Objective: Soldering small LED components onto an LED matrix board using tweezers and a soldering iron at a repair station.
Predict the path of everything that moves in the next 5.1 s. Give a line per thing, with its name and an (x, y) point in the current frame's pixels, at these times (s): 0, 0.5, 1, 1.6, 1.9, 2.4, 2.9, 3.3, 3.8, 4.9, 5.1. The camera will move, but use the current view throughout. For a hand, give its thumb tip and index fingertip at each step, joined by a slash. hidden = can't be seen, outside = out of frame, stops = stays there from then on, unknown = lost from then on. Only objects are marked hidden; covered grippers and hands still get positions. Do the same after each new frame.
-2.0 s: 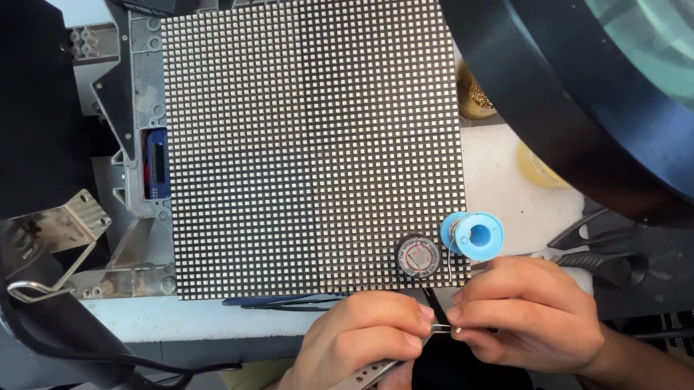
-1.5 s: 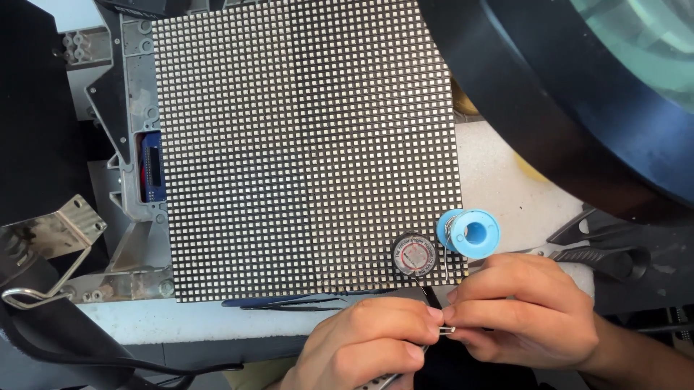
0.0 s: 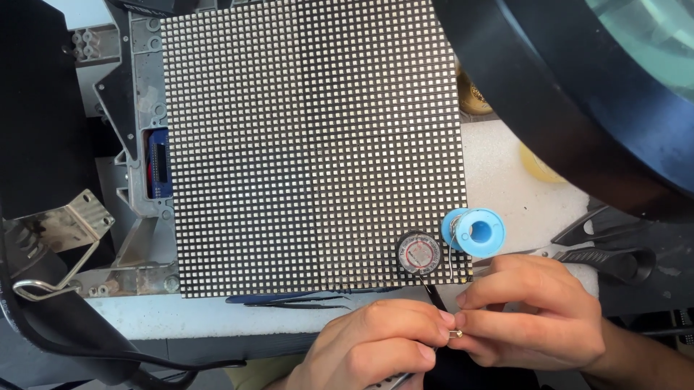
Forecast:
silver metal tweezers: (398, 376) (393, 382) (394, 384) (389, 382) (389, 381) (375, 368) (372, 349) (370, 343) (371, 341) stops
tiny LED component: (459, 334) (457, 333) (454, 335) (451, 333) (449, 333) (453, 340) (446, 341) stops
left hand: (428, 373)/(427, 355) (421, 375)/(420, 358) (422, 377)/(421, 361) (415, 383)/(419, 361) (415, 378)/(419, 356) (408, 361)/(416, 351) (406, 347)/(410, 333) (407, 346)/(407, 329) stops

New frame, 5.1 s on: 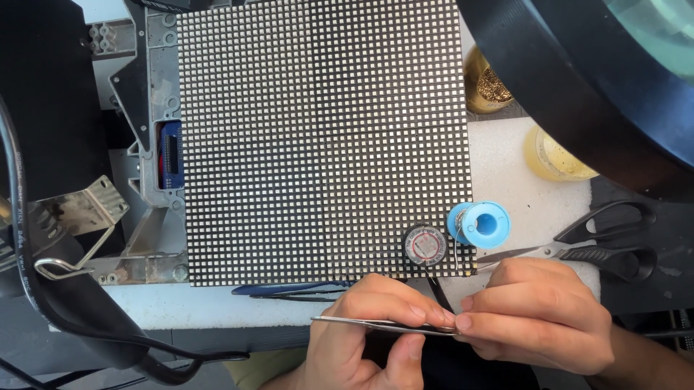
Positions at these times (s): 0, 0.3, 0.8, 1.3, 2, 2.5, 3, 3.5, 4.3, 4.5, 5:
silver metal tweezers: (384, 325) (380, 327) (333, 375) outside (513, 344) (531, 335) (529, 336) (534, 340) (390, 372) (360, 348) (309, 346)
tiny LED component: (454, 331) (465, 345) (449, 374) outside (541, 338) (541, 331) (536, 333) (541, 337) (503, 380) (480, 371) (393, 321)
round jar of yellow flux: (557, 155) (557, 155) (557, 155) (633, 213) (533, 345) (527, 335) (524, 336) (526, 337) (537, 324) (546, 319) (570, 192)
left hand: (419, 334)/(420, 316) (404, 340)/(405, 323) (376, 365)/(372, 370) outside (500, 367)/(520, 381) (516, 363)/(531, 379) (521, 370)/(536, 378) (521, 370)/(536, 379) (413, 371)/(408, 358) (385, 355)/(378, 339) (346, 333)/(349, 326)
right hand: (467, 333)/(460, 314) (491, 357)/(513, 326) (560, 187)/(644, 115) (546, 215)/(643, 174) (540, 328)/(581, 318) (543, 335)/(572, 322) (555, 341)/(571, 327) (555, 347)/(576, 332) (498, 336)/(586, 306) (496, 347)/(609, 293) (536, 224)/(612, 149)

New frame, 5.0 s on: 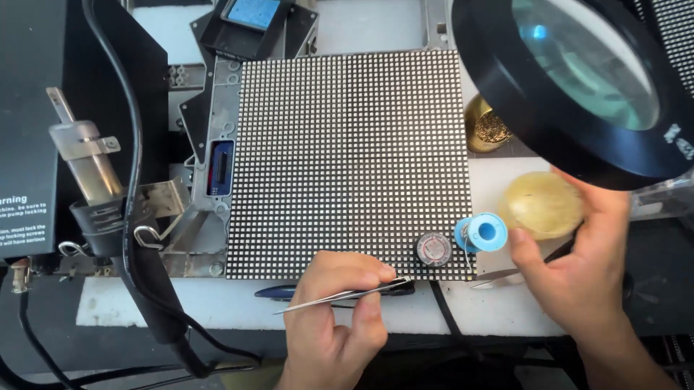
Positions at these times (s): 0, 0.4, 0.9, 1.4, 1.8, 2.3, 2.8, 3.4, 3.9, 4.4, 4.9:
silver metal tweezers: (343, 296) (359, 277) (389, 269) (392, 266) (403, 265) (416, 288) (424, 296) (409, 300) (413, 304) (418, 306) (405, 309)
tiny LED component: (408, 278) (392, 271) (413, 258) (415, 253) (430, 239) (453, 276) (459, 292) (479, 296) (484, 299) (485, 300) (468, 282)
round jar of yellow flux: (543, 206) (517, 203) stops
left hand: (371, 289)/(374, 280) (374, 275)/(380, 263) (404, 265)/(404, 253) (409, 259)/(406, 248) (415, 261)/(419, 239) (439, 287)/(441, 266) (445, 297)/(447, 274) (443, 294)/(438, 289) (447, 297)/(441, 294) (452, 301)/(447, 295) (436, 289)/(433, 295)
right hand: (519, 231)/(571, 172) (496, 223)/(524, 180) (494, 272)/(513, 232) (491, 285)/(518, 237) (490, 287)/(518, 239) (475, 295)/(484, 287) (459, 283)/(467, 289) (483, 300)/(482, 293) (488, 305)/(487, 298) (487, 305)/(486, 297) (478, 311)/(496, 293)

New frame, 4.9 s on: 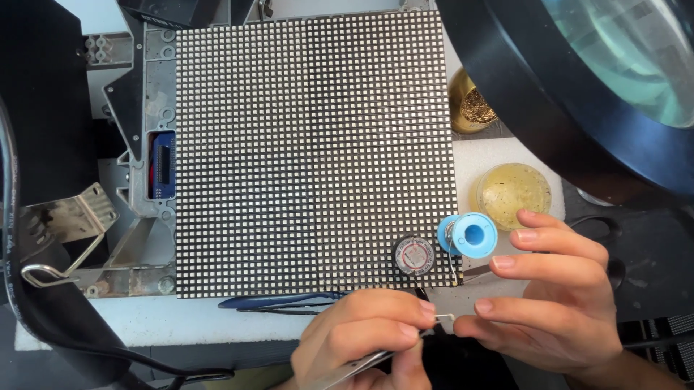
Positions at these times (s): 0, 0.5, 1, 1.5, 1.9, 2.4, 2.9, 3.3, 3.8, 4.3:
silver metal tweezers: (374, 356) (365, 332) (372, 319) (373, 311) (374, 310) (378, 313) (368, 319) (322, 332) (353, 366) outside
tiny LED component: (452, 317) (416, 286) (412, 270) (413, 265) (413, 264) (415, 267) (417, 273) hidden hidden hidden
blue solder wire spool: (467, 235) (467, 235) (467, 235) (467, 235) (467, 239) (478, 240) (519, 274) (498, 264) (491, 242) (491, 242)
left hand: (413, 329)/(409, 334) (394, 310)/(395, 305) (396, 297)/(401, 288) (397, 285)/(398, 282) (396, 283)/(400, 281) (398, 289)/(401, 281) (391, 295)/(394, 295) (348, 303)/(353, 299) outside/(404, 368) outside
right hand: (464, 328)/(485, 307) (446, 318)/(453, 292) (441, 314)/(446, 275) (439, 314)/(446, 272) (439, 314)/(447, 258) (444, 317)/(465, 248) (535, 308)/(503, 287) (503, 280)/(506, 296) (506, 353)/(498, 305) (539, 300)/(519, 256)

